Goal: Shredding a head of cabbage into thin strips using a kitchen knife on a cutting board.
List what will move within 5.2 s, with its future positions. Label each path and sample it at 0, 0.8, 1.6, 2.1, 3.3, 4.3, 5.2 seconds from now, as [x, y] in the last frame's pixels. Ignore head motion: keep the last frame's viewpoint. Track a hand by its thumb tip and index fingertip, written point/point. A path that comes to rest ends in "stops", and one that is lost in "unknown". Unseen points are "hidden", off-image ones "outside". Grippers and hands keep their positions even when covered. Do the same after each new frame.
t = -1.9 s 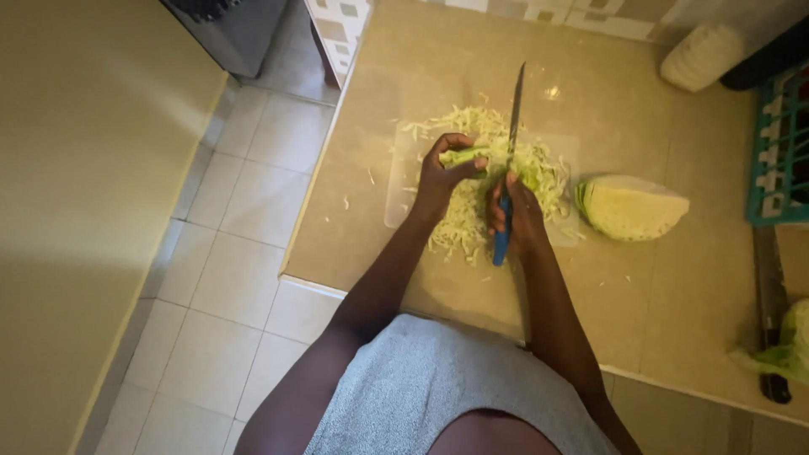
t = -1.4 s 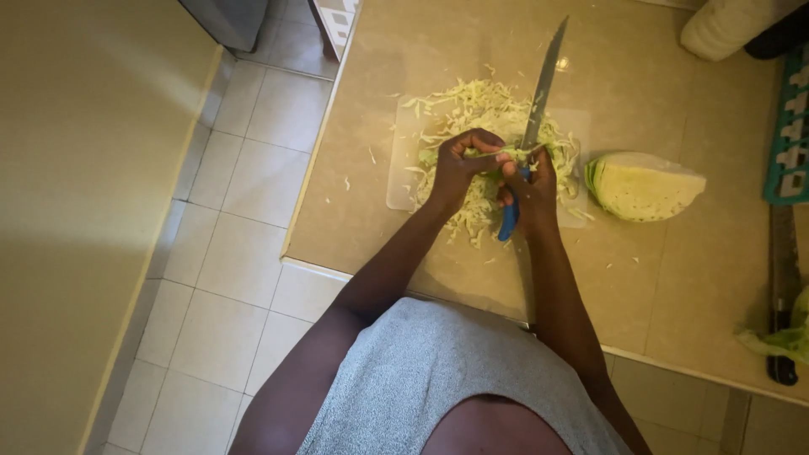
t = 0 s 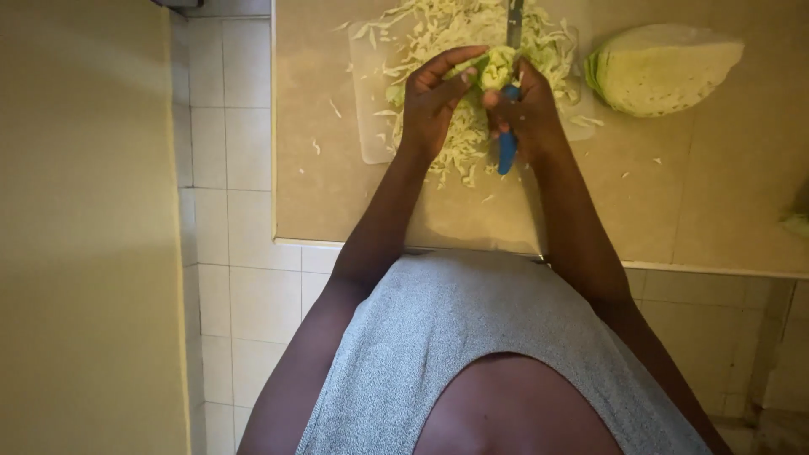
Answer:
blue-handled kitchen knife: [512, 51] [496, 41] [505, 36] [502, 35] [519, 42] [499, 45] [483, 41]
small piece of cabbage leaves: [490, 70] [475, 67] [466, 72] [466, 68] [483, 68] [460, 63] [469, 65]
left hand: [472, 77]/[481, 48] [474, 73]/[473, 46] [480, 76]/[474, 53] [481, 73]/[475, 49] [481, 82]/[488, 52] [458, 59]/[452, 37] [471, 72]/[469, 51]
right hand: [478, 94]/[491, 80] [478, 77]/[482, 104] [514, 62]/[496, 109] [504, 60]/[483, 97] [476, 87]/[509, 81] [504, 62]/[489, 106] [476, 72]/[485, 122]

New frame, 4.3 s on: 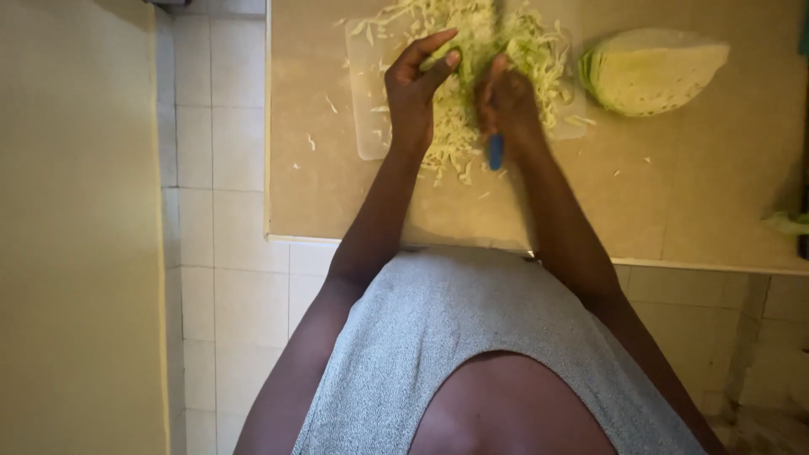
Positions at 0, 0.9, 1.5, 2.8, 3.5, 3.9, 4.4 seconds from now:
blue-handled kitchen knife: [498, 44] [483, 39] [484, 53] [527, 41] [505, 55] [491, 49] [458, 61]
small piece of cabbage leaves: [460, 61] [468, 63] [463, 68] [487, 63] [481, 73] [472, 68] [447, 64]
left hand: [458, 56]/[452, 34] [470, 70]/[467, 49] [484, 71]/[475, 56] [497, 78]/[487, 58] [474, 83]/[478, 61] [473, 78]/[472, 57] [455, 67]/[453, 51]
right hand: [503, 61]/[487, 105] [476, 69]/[484, 120] [475, 78]/[494, 83] [502, 62]/[505, 74] [471, 89]/[479, 108] [473, 81]/[490, 116] [464, 83]/[460, 132]

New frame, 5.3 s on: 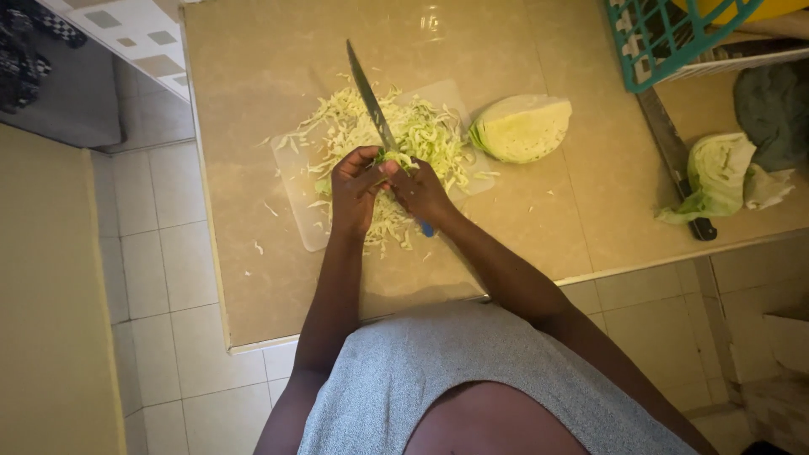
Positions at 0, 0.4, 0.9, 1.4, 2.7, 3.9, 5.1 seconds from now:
blue-handled kitchen knife: [386, 138] [389, 139] [397, 130] [391, 135] [411, 123] [398, 131] [381, 118]
right hand: [392, 164]/[397, 188] [397, 164]/[409, 165] [402, 153]/[404, 184] [397, 156]/[407, 173] [389, 173]/[403, 182] [397, 159]/[403, 194] [367, 168]/[393, 167]

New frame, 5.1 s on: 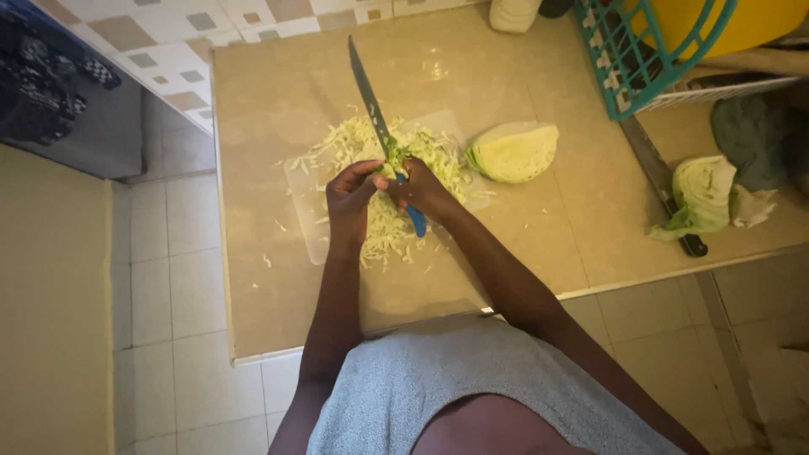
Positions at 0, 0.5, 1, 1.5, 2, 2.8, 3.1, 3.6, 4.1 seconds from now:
blue-handled kitchen knife: [384, 136] [386, 138] [374, 155] [374, 161] [381, 146] [396, 140] [395, 142] [385, 148] [389, 147]
right hand: [371, 181]/[395, 181] [379, 175]/[396, 196] [382, 178]/[393, 186] [384, 169]/[394, 198] [375, 186]/[397, 186] [393, 177]/[391, 179] [386, 177]/[399, 181] [386, 169]/[402, 195] [394, 159]/[397, 190]

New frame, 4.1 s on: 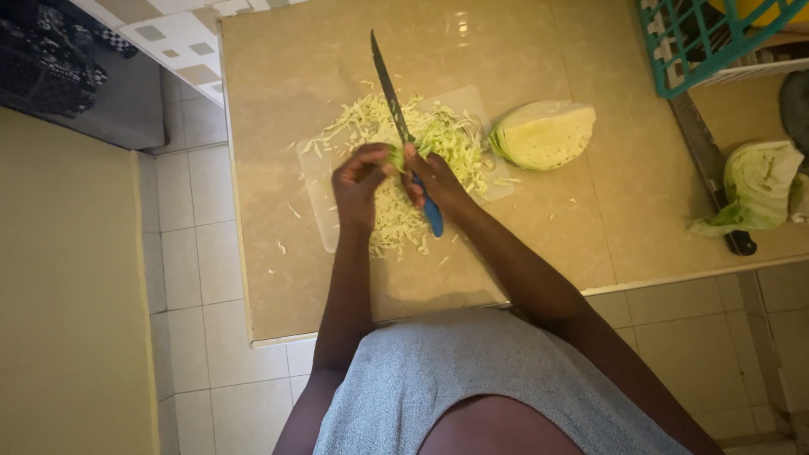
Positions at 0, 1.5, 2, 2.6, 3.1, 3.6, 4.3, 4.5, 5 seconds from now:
blue-handled kitchen knife: [403, 133] [398, 132] [414, 123] [403, 131] [393, 147] [404, 137] stops
left hand: [393, 165]/[388, 153] [390, 169]/[383, 160] [414, 171]/[408, 152] [400, 174]/[395, 165] stops
right hand: [409, 146]/[411, 178] [393, 172]/[416, 173] [408, 147]/[425, 155] [398, 163]/[417, 173] [394, 173]/[425, 205] [408, 145]/[410, 181] [395, 163]/[415, 180] [392, 165]/[414, 190] [395, 162]/[415, 181]

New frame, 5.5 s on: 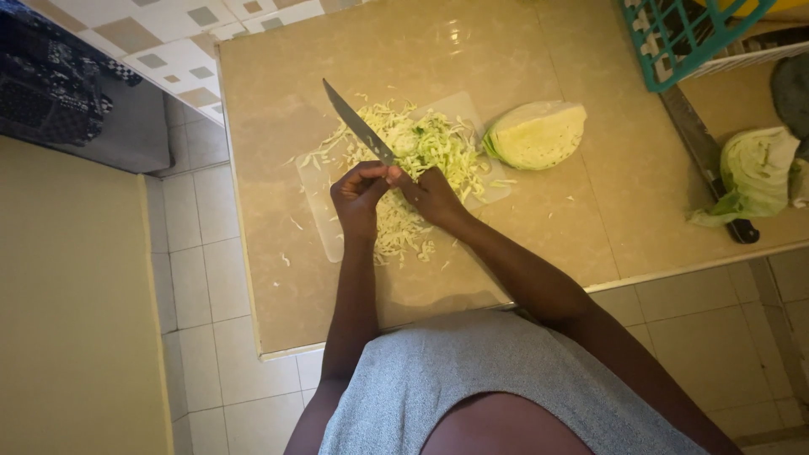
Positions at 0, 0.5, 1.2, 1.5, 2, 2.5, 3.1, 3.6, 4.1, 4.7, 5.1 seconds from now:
blue-handled kitchen knife: [386, 155] [383, 154] [410, 131] [402, 139] [392, 145] [395, 142] [388, 152] [378, 166] [390, 144] [374, 168] [399, 159]
left hand: [394, 176]/[386, 172] [367, 169]/[364, 162] [403, 181]/[399, 161] [397, 178]/[393, 166] [395, 174]/[389, 168] [393, 176]/[386, 168] [392, 180]/[387, 172] [382, 174]/[373, 171] [396, 176]/[391, 172] [386, 179]/[374, 174] [394, 182]/[391, 176]
right hand: [391, 175]/[423, 208] [384, 177]/[408, 216] [402, 163]/[421, 178] [394, 172]/[415, 195] [394, 175]/[411, 187] [391, 170]/[396, 181] [398, 176]/[403, 176] [387, 188]/[399, 209] [394, 173]/[399, 184] [389, 182]/[415, 222] [388, 187]/[389, 179]

